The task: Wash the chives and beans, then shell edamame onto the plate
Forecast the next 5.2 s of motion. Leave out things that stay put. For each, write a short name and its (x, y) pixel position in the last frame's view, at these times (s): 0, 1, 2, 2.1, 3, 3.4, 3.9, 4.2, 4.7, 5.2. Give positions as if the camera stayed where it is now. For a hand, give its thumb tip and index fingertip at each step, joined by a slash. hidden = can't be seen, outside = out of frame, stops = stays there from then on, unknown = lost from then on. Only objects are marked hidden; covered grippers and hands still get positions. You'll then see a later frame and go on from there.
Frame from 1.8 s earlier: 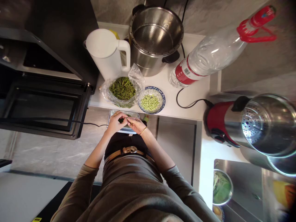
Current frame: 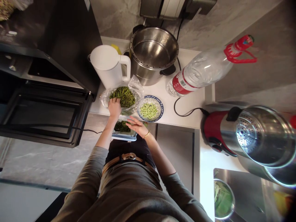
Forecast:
green edamame pod: hidden (116, 93) (126, 122) (127, 122) (124, 129) (129, 123) (128, 124) (126, 123) (124, 121) (124, 124)
left hand: (119, 103)/(121, 100) (118, 96)/(118, 94) (127, 125)/(128, 126) (127, 126)/(129, 128) (125, 129)/(124, 130) (128, 125)/(129, 127) (129, 126)/(128, 128) (125, 124)/(125, 127) (125, 122)/(125, 121) (126, 123)/(127, 122)

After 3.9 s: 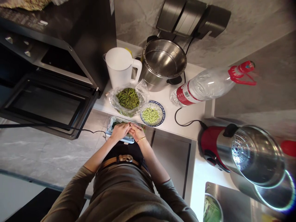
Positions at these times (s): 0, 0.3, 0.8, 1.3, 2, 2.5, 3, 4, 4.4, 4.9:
green edamame pod: hidden hidden hidden hidden hidden (133, 113) (135, 119) (136, 119) (136, 118) (130, 119)
left hand: (130, 126)/(128, 128) (127, 124)/(126, 127) (127, 122)/(127, 121) (128, 123)/(130, 122) (123, 100)/(125, 99) (132, 112)/(134, 111) (133, 122)/(133, 120) (136, 118)/(129, 126) (134, 122)/(131, 126) (126, 119)/(128, 119)
right hand: (130, 123)/(130, 123) (129, 123)/(128, 122) (129, 122)/(130, 120) (131, 124)/(132, 122) (143, 121)/(144, 115) (141, 118)/(140, 115) (136, 117)/(136, 118) (138, 115)/(135, 116) (139, 116)/(135, 117) (134, 119)/(133, 118)

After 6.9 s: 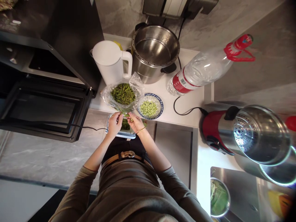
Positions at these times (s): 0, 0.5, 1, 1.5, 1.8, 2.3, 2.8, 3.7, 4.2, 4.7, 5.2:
green edamame pod: (125, 114) (126, 117) (125, 115) (124, 116) (126, 117) (125, 116) (123, 119) (125, 120) (122, 116) (121, 119) (122, 123)
left hand: (122, 115)/(123, 115) (124, 117)/(125, 116) (123, 115)/(124, 117) (124, 116)/(122, 121) (125, 117)/(124, 120) (124, 118)/(124, 119) (124, 122)/(124, 114) (122, 119)/(124, 118) (120, 116)/(121, 117) (123, 119)/(123, 123) (123, 122)/(122, 124)
right hand: (128, 113)/(129, 114) (125, 116)/(127, 117) (125, 119)/(124, 116) (126, 121)/(124, 118) (126, 121)/(126, 117) (127, 116)/(128, 117) (126, 119)/(127, 120) (126, 119)/(126, 122) (124, 119)/(125, 118) (125, 119)/(125, 119) (126, 121)/(125, 119)

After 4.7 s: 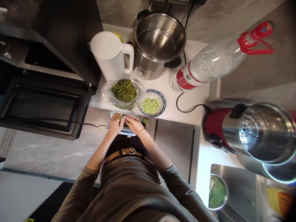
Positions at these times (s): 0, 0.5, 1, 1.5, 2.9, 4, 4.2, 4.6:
handful of shelled edamame beans: hidden (131, 123) (151, 107) hidden hidden hidden hidden hidden
left hand: (124, 117)/(124, 121) (124, 120)/(123, 122) (121, 124)/(122, 124) (118, 92)/(122, 91) (126, 119)/(127, 121) (127, 122)/(127, 123) (127, 122)/(127, 123) (125, 123)/(126, 126)
right hand: (126, 118)/(126, 117) (127, 119)/(126, 117) (157, 104)/(149, 100) (145, 107)/(144, 102) (129, 116)/(128, 119) (128, 117)/(129, 123) (128, 118)/(129, 124) (127, 121)/(127, 126)

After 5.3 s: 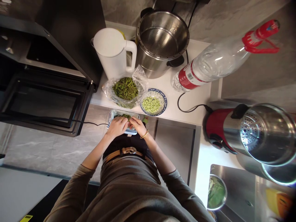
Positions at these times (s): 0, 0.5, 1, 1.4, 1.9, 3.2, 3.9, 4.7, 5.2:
left hand: (127, 122)/(126, 124) (126, 126)/(125, 128) (125, 127)/(124, 130) (123, 125)/(123, 129) (123, 122)/(126, 121) (125, 120)/(126, 121) (124, 120)/(125, 120) (124, 121)/(125, 124) (123, 118)/(123, 122)
right hand: (128, 119)/(129, 123) (127, 126)/(127, 127) (125, 127)/(128, 130) (126, 125)/(125, 125) (129, 120)/(127, 121) (129, 119)/(129, 117) (129, 118)/(129, 116) (127, 120)/(127, 118) (127, 120)/(128, 116)

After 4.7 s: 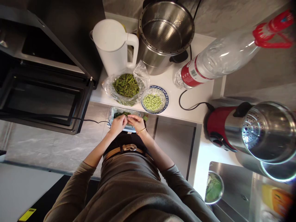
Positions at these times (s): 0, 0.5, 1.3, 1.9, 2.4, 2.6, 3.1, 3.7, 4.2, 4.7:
green edamame pod: hidden hidden (115, 84) (129, 101) (132, 110) (134, 110) (141, 109) (131, 114) (132, 114) (128, 118)
left hand: (124, 118)/(125, 121) (123, 116)/(123, 119) (115, 89)/(117, 87) (129, 100)/(127, 99) (133, 113)/(131, 116) (134, 113)/(133, 120) (132, 116)/(131, 121) (130, 116)/(128, 119) (130, 117)/(129, 121) (129, 121)/(125, 125)
right hand: (127, 118)/(128, 116) (128, 118)/(128, 114) (139, 111)/(138, 109) (137, 105)/(134, 105) (135, 108)/(132, 109) (136, 108)/(133, 109) (140, 108)/(137, 109) (132, 114)/(130, 114) (132, 113)/(130, 114) (135, 110)/(135, 112)

